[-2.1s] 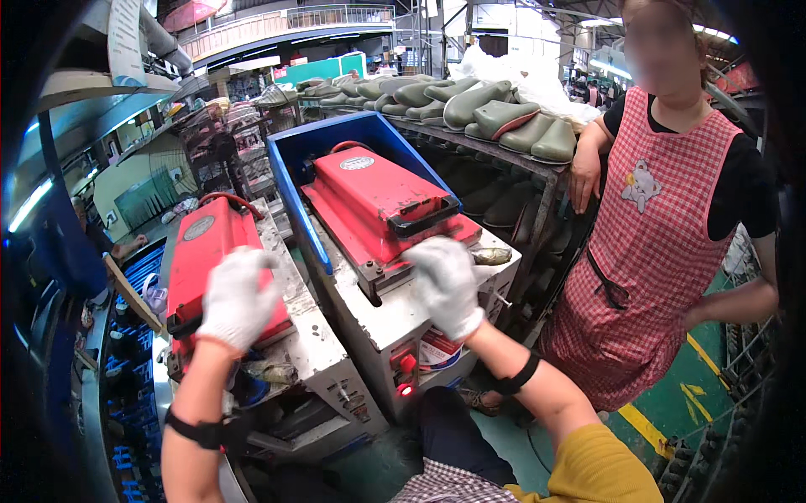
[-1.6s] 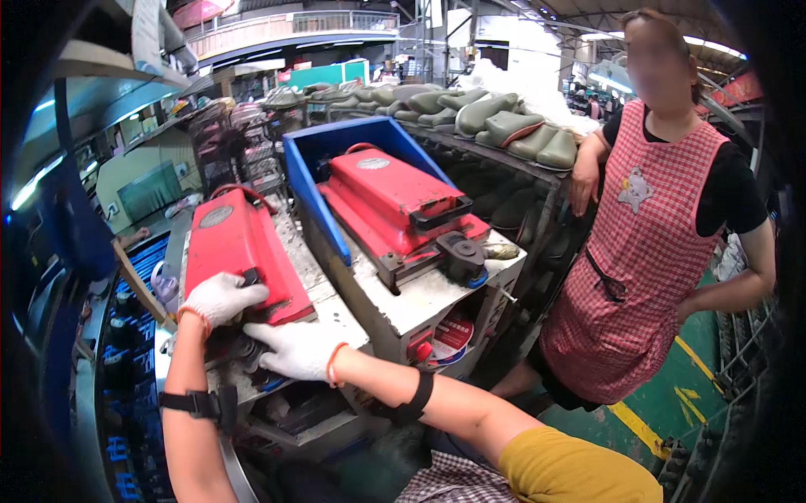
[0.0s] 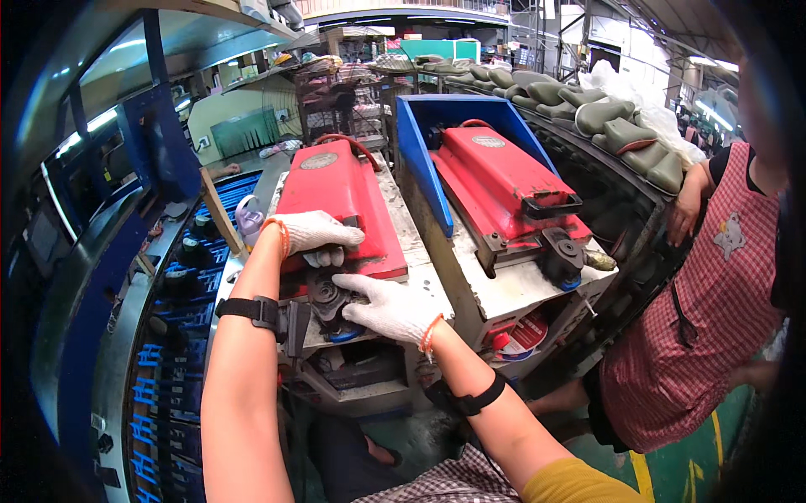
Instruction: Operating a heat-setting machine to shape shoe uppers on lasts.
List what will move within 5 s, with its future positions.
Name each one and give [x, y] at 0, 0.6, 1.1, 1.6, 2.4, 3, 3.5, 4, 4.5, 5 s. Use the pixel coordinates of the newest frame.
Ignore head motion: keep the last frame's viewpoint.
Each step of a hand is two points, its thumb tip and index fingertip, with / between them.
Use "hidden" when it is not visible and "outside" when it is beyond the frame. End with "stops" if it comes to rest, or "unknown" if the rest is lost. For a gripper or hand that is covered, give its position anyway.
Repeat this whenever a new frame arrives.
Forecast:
right hand: [347, 311]/[341, 278] [435, 160]/[443, 145] [343, 315]/[338, 274] [347, 315]/[343, 278] [346, 311]/[340, 279] [349, 313]/[341, 281] [347, 309]/[339, 279] [343, 311]/[333, 282] [353, 305]/[338, 284] [353, 307]/[337, 288]

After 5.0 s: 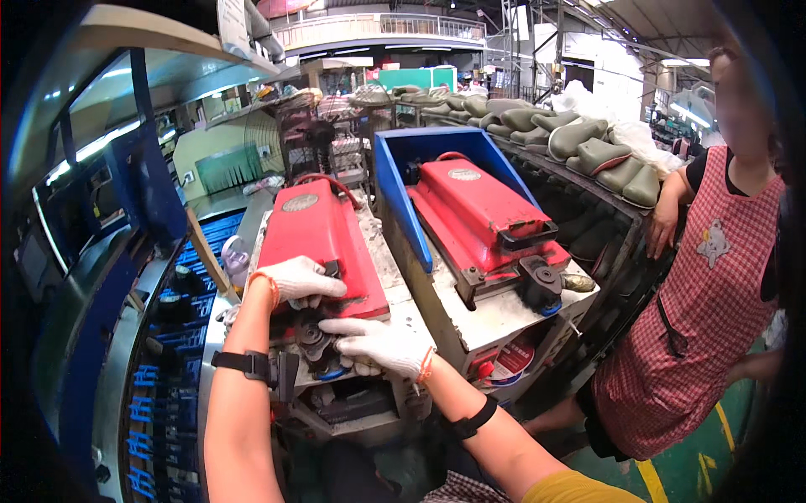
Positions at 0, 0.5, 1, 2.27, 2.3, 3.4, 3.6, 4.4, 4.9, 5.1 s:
red press lid with black handle: [315, 244] [315, 244] [315, 240] [293, 165] stops
black shoe upper on last: hidden hidden hidden [243, 315] [234, 328] [157, 378] [157, 378] [157, 378] hidden hidden
black shoe upper on last: hidden hidden hidden outside outside outside outside [151, 435] [300, 255] [314, 260]
left hand: [342, 290]/[320, 298] [350, 286]/[327, 294] [325, 268]/[321, 248] [189, 343]/[204, 322] [173, 359]/[188, 333] [144, 453]/[130, 468] outside [135, 456]/[155, 432] [216, 245]/[178, 203] [235, 152]/[218, 117]
right hand: [340, 344]/[324, 326] [338, 355]/[322, 340] [290, 403]/[294, 349] [246, 357]/[245, 316] [241, 373]/[238, 330] [399, 315]/[396, 295] [404, 313]/[401, 293] [256, 376]/[241, 347] [293, 235]/[303, 216] [290, 262]/[307, 240]

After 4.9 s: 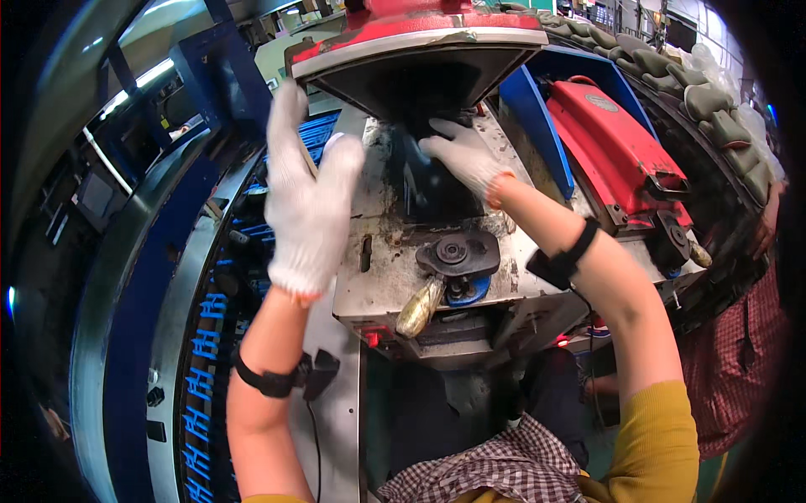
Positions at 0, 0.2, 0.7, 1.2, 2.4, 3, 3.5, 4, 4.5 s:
red press lid with black handle: [422, 60] [422, 60] [423, 74] [443, 150] [435, 152] stops
red press lid with black handle: [617, 148] [617, 148] [617, 148] [617, 148] [617, 148] [617, 148] [617, 148] [613, 142] [647, 86]
black cam latch with taped lever: [441, 274] [441, 274] [441, 274] [434, 274] [482, 268] stops
black cam latch with taped lever: [683, 243] [683, 243] [683, 243] [683, 243] [671, 237] [667, 234] [664, 237] [670, 253] [674, 256]
black shoe upper on last: [431, 161] [438, 169] [454, 159] hidden hidden hidden hidden hidden hidden
left hand: [350, 136]/[287, 88] [373, 30]/outside [456, 32]/[424, 27] [479, 207]/[453, 217] [484, 168]/[462, 204] [472, 160]/[461, 197] [568, 204]/[571, 164] [656, 199]/[672, 175] [660, 123]/[651, 91]
right hand: [423, 138]/[429, 119] [408, 169]/[426, 147] [483, 197]/[475, 177] [408, 327]/[379, 318] [685, 223]/[683, 227] [681, 220]/[680, 229] [678, 219]/[677, 228] [656, 283]/[674, 255] [627, 189]/[635, 156]

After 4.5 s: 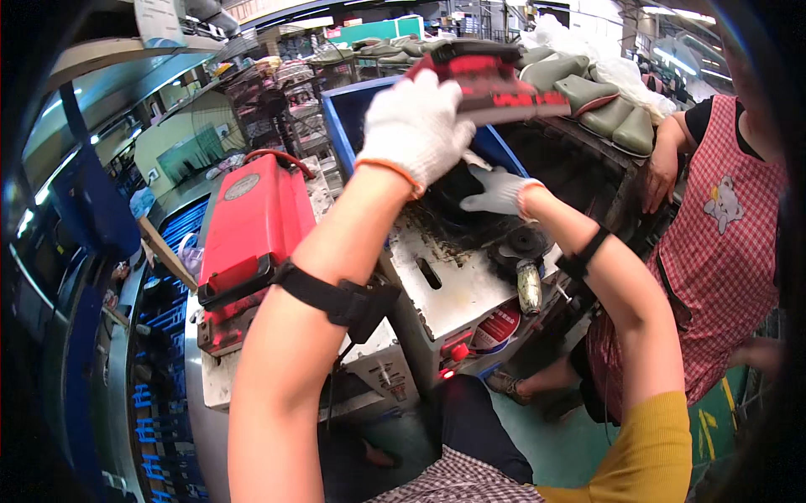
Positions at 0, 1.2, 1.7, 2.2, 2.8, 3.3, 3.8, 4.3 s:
red press lid with black handle: [479, 86] [439, 71] stops
black cam latch with taped lever: [269, 354] [269, 354] [269, 354] [269, 354] [260, 348] [282, 335] [268, 345] [271, 343]
black shoe upper on last: [469, 201] [406, 396] [357, 432] [236, 435] [190, 469] [159, 429] hidden hidden
left hand: [465, 128]/[451, 95] [329, 361]/[342, 325] [266, 409]/[261, 368] [238, 476]/[246, 434] [175, 478]/[174, 462] [146, 424]/[149, 419] [164, 388]/[156, 382] [235, 450]/[218, 429]
right hand: [463, 207]/[474, 166] [481, 409]/[442, 400] [437, 424]/[399, 423] outside/[259, 426] [315, 349]/[294, 338] [333, 338]/[313, 329] [303, 351]/[293, 338] [289, 356]/[276, 315]

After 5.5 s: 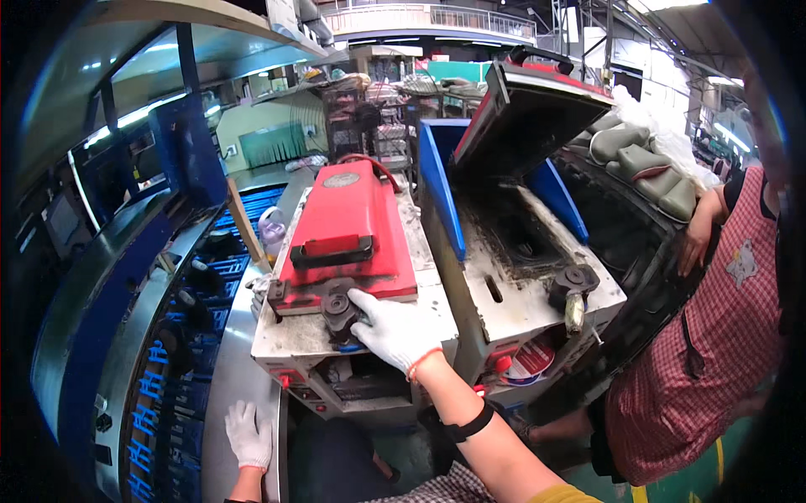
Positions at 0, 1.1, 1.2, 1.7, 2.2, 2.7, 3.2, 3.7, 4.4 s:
red press lid with black handle: [529, 119] [529, 119] [529, 119] [529, 119] [529, 119] [529, 119] [510, 122] [539, 133] [515, 200]
black cam latch with taped lever: [348, 314] [339, 310] [340, 308] [331, 313] [355, 313] stops
black cam latch with taped lever: [574, 293] [574, 293] [574, 293] [574, 293] [574, 293] [574, 293] [574, 293] [574, 293] [583, 279]
black shoe upper on last: hidden hidden hidden hidden [176, 410] [504, 228] [511, 210] [525, 204] hidden
left hand: [266, 423]/[252, 406] [167, 403]/[155, 401] [175, 399]/[169, 391] [186, 412]/[198, 398] [154, 434]/[164, 394] [432, 178]/[394, 144] [508, 41]/[494, 34] [515, 125]/[504, 107] [507, 259]/[501, 219]
right hand: [355, 323]/[354, 289] [352, 322]/[351, 287] [355, 323]/[354, 288] [349, 325]/[347, 290] [329, 351]/[326, 303] [534, 225]/[509, 211] [507, 230]/[515, 204] [531, 258]/[533, 242] [609, 289]/[609, 273]

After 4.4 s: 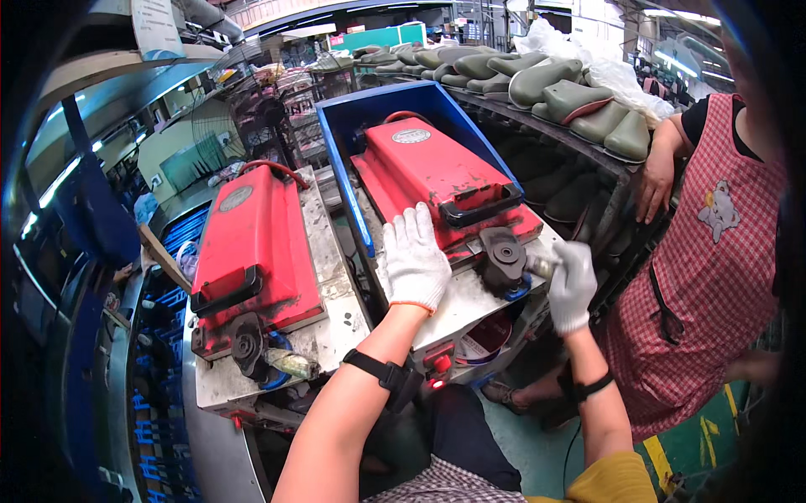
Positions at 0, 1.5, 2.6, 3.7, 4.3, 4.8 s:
left hand: [431, 248]/[414, 206] [280, 294]/[260, 292] [273, 296]/[258, 288] [277, 294]/[262, 283] [270, 297]/[255, 292] [280, 291]/[262, 281]
right hand: [557, 263]/[553, 246] [486, 210]/[483, 204] [482, 212]/[480, 206] [483, 213]/[484, 210] [474, 213]/[477, 209] [484, 210]/[489, 206]

